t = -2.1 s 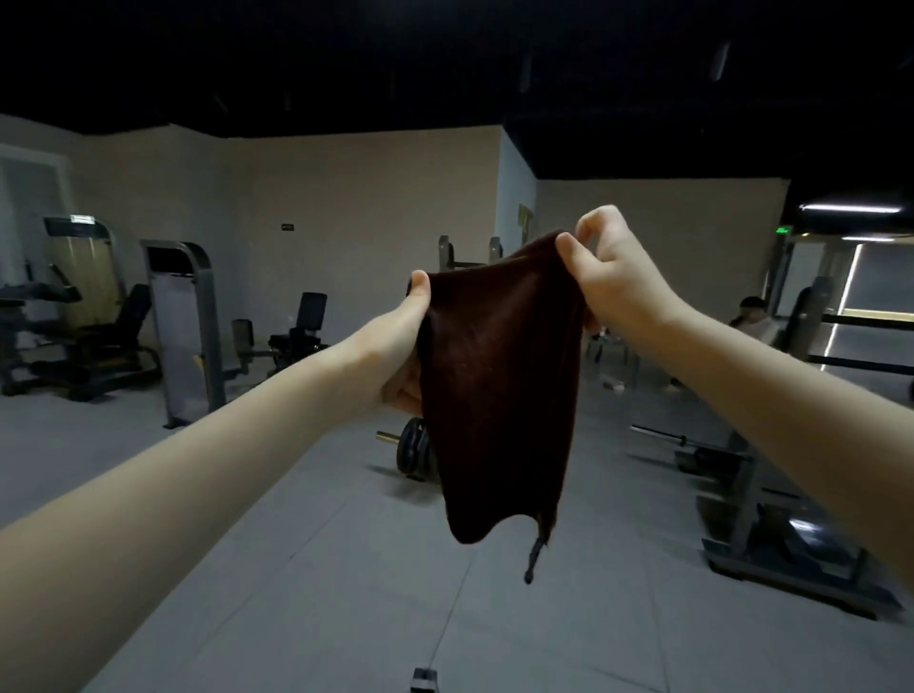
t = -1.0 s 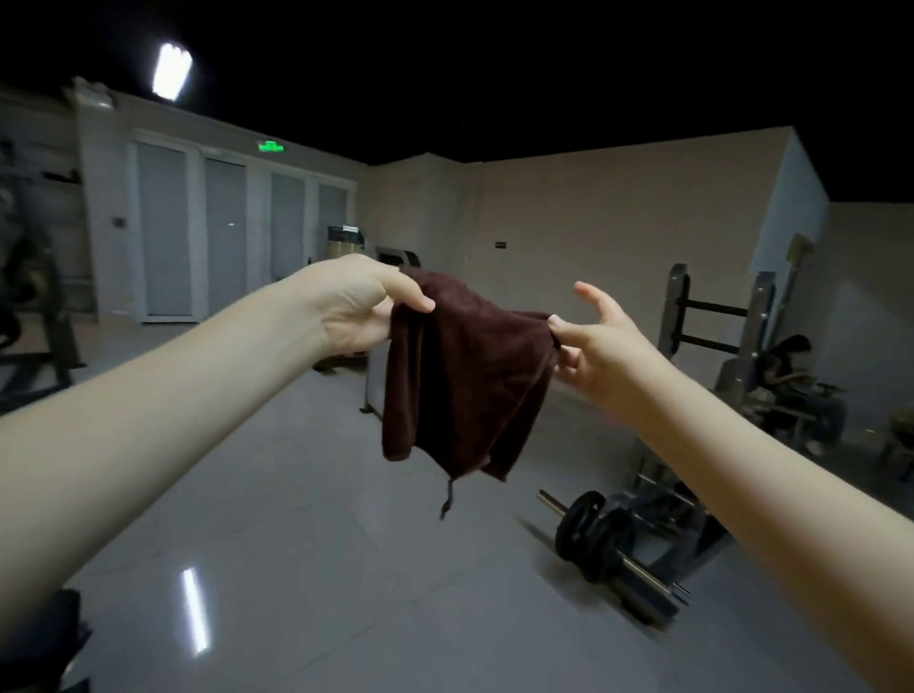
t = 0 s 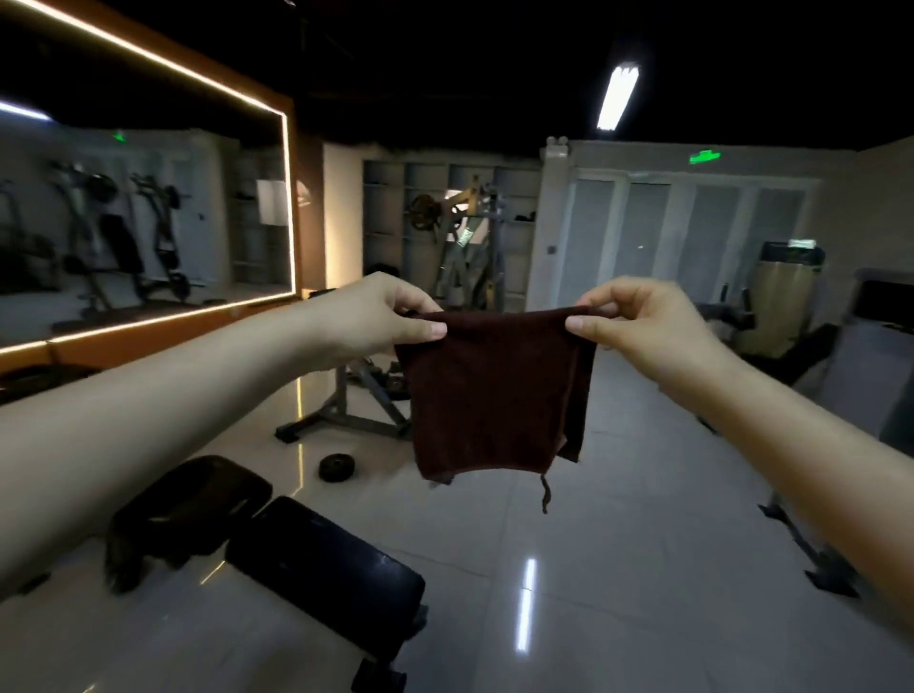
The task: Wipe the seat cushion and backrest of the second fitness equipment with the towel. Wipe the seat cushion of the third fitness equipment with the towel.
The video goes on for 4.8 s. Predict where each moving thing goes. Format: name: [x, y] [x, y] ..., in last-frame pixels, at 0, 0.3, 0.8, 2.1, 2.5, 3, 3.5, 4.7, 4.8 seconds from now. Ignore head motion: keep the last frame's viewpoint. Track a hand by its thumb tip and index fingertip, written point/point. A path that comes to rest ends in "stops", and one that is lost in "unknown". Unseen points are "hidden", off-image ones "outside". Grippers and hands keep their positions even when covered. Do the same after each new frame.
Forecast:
dark brown towel: [494, 391] [502, 318] [438, 297] [376, 344] [361, 411] [360, 499] [350, 553] [335, 565] [338, 568]
left hand: [446, 328]/[456, 335] [464, 272]/[464, 287] [410, 264]/[407, 277] [349, 332]/[351, 332] [336, 404]/[341, 402] [336, 498]/[338, 498] [323, 559]/[326, 557] [303, 588]/[277, 573] [301, 592]/[275, 574]
right hand: [564, 323]/[566, 318] [540, 263]/[544, 263] [461, 251]/[460, 254] [380, 327]/[380, 327] [369, 391]/[366, 392] [366, 479]/[366, 479] [353, 532]/[354, 532] [326, 591]/[315, 579] [331, 594]/[319, 583]

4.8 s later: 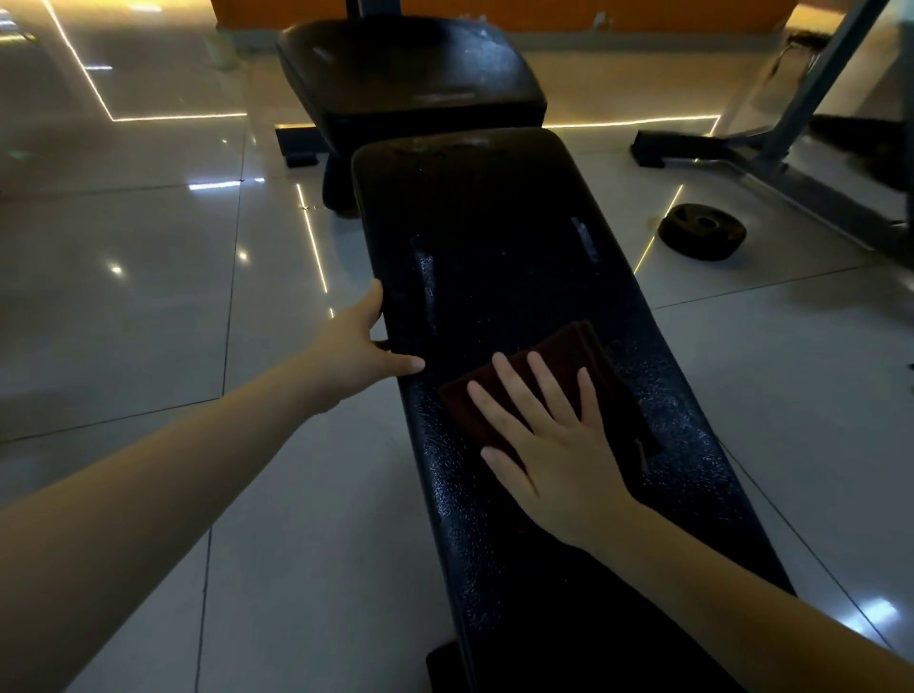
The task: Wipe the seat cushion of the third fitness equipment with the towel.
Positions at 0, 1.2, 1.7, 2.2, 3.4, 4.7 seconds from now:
dark brown towel: [554, 393] [502, 341] [457, 235] [504, 307] [478, 209] [531, 184]
left hand: [421, 366]/[399, 276] [423, 375]/[380, 276] [428, 375]/[382, 268] [440, 400]/[403, 250] [454, 357]/[387, 217] [461, 354]/[389, 213]
right hand: [484, 443]/[476, 385] [438, 363]/[434, 317] [388, 238]/[390, 195] [434, 331]/[431, 286] [420, 217]/[410, 176] [479, 177]/[475, 146]

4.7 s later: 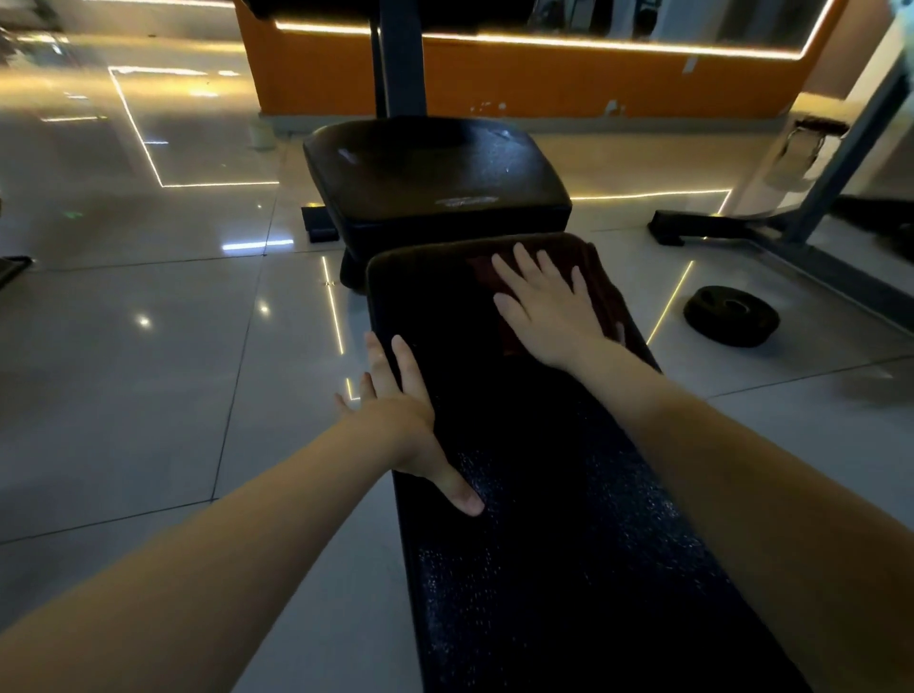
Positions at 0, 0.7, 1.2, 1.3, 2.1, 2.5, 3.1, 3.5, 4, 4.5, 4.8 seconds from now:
dark brown towel: [557, 297] [580, 305] [558, 264] [556, 259] [617, 375] [621, 371] [631, 402] [625, 380] [760, 690] [596, 362] [657, 605]
left hand: [478, 507]/[400, 333] [481, 506]/[400, 334] [488, 505]/[402, 334] [491, 504]/[401, 335] [507, 547]/[477, 353] [509, 544]/[482, 353] [522, 612]/[498, 406] [522, 614]/[505, 407] [526, 647]/[504, 426] [530, 646]/[513, 428] [516, 638]/[502, 443]
right hand: [501, 290]/[497, 255] [545, 301]/[538, 264] [529, 254]/[533, 227] [531, 248]/[535, 221] [586, 362]/[584, 317] [578, 360]/[580, 316] [588, 387]/[590, 338] [577, 365]/[580, 319] outside/[649, 603] [522, 342]/[526, 298] [598, 644]/[580, 553]

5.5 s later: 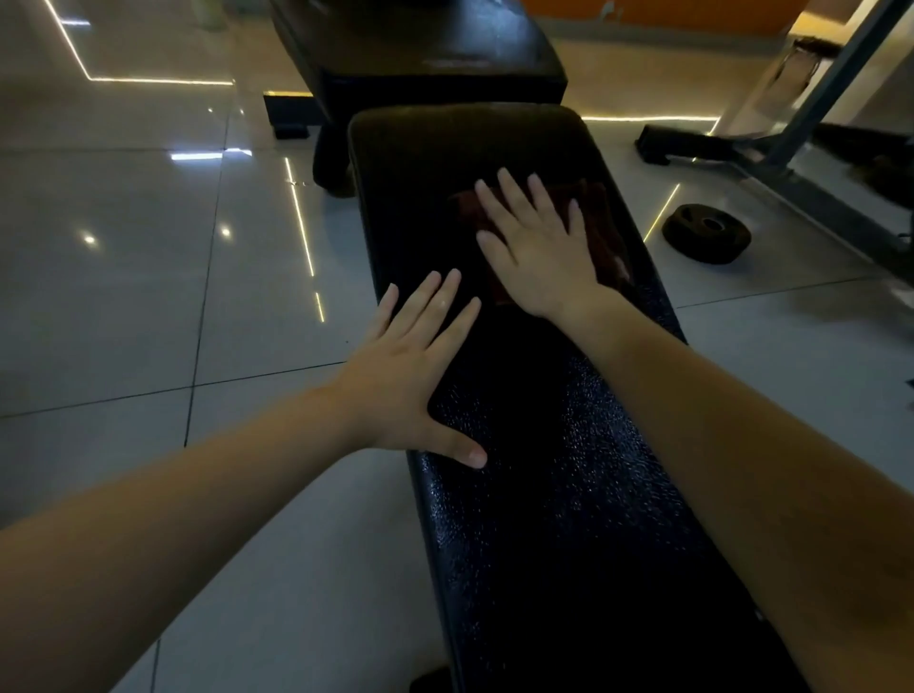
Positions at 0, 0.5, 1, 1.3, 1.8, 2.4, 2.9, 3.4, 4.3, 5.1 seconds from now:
dark brown towel: [550, 240] [614, 515] [521, 265] [536, 342] [521, 409] [508, 356] [495, 384] [506, 379] [519, 458] [487, 439]
left hand: [499, 459]/[479, 283] [454, 462]/[433, 274] [449, 460]/[434, 273] [439, 438]/[430, 271] [391, 361]/[427, 232] [392, 348]/[416, 208] [355, 304]/[420, 217] [378, 351]/[427, 230] [400, 405]/[467, 283] [402, 436]/[475, 307]
right hand: [484, 230]/[486, 182] [543, 563]/[530, 479] [451, 252]/[458, 203] [458, 358]/[461, 296] [452, 424]/[447, 360] [433, 377]/[438, 308] [424, 388]/[427, 323] [431, 418]/[429, 348] [449, 527]/[426, 451] [423, 507]/[394, 435]

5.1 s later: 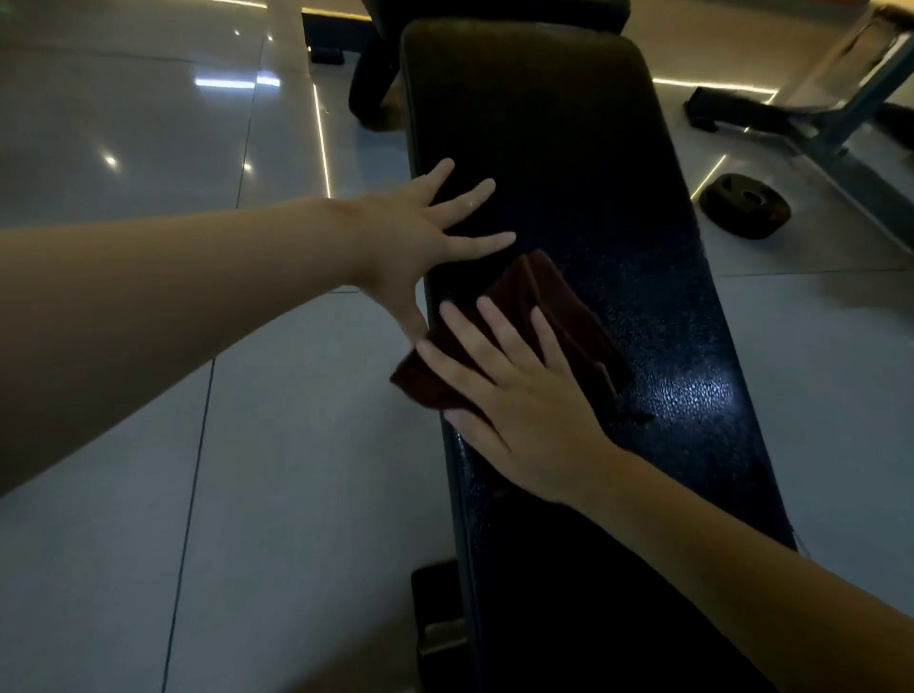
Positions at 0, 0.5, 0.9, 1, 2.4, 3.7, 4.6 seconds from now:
dark brown towel: [514, 350] [561, 484] [567, 455] [596, 537] [751, 590] [778, 602] [786, 649]
left hand: [433, 342]/[515, 226] [471, 441]/[540, 300] [479, 452]/[539, 302] [492, 473]/[539, 303] [615, 555]/[687, 404] [641, 552]/[725, 411] [645, 617]/[739, 480]
right hand: [448, 405]/[426, 338] [513, 556]/[465, 494] [509, 519]/[487, 443] [544, 612]/[512, 532] [673, 578]/[697, 508] [722, 567]/[725, 500] [741, 632]/[749, 557]

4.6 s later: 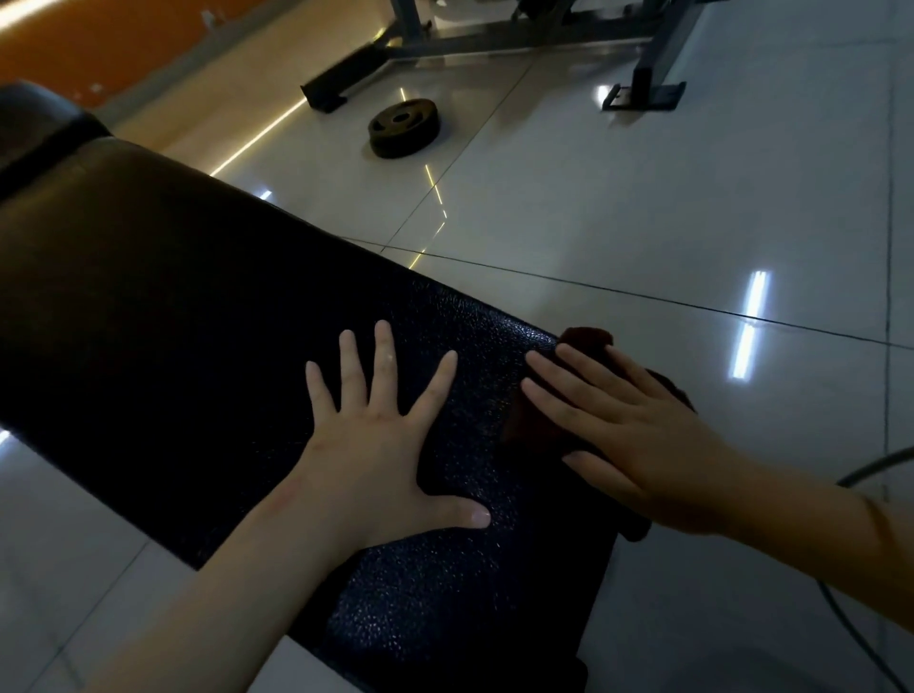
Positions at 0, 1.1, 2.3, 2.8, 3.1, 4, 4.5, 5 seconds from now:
dark brown towel: [597, 414] [573, 395] [555, 393] [556, 507] [551, 491] [571, 449] [540, 594] [579, 434]
left hand: [490, 519]/[449, 347] [487, 526]/[432, 349] [440, 532]/[431, 356] [439, 470]/[433, 337] [441, 444]/[431, 339] [459, 476]/[419, 362] [438, 495]/[411, 388] [430, 477]/[411, 386]
right hand: [559, 442]/[527, 380] [520, 438]/[477, 371] [528, 385]/[494, 316] [521, 599]/[470, 520] [518, 569]/[464, 498] [503, 500]/[493, 414] [506, 687]/[463, 595] [535, 473]/[526, 394]

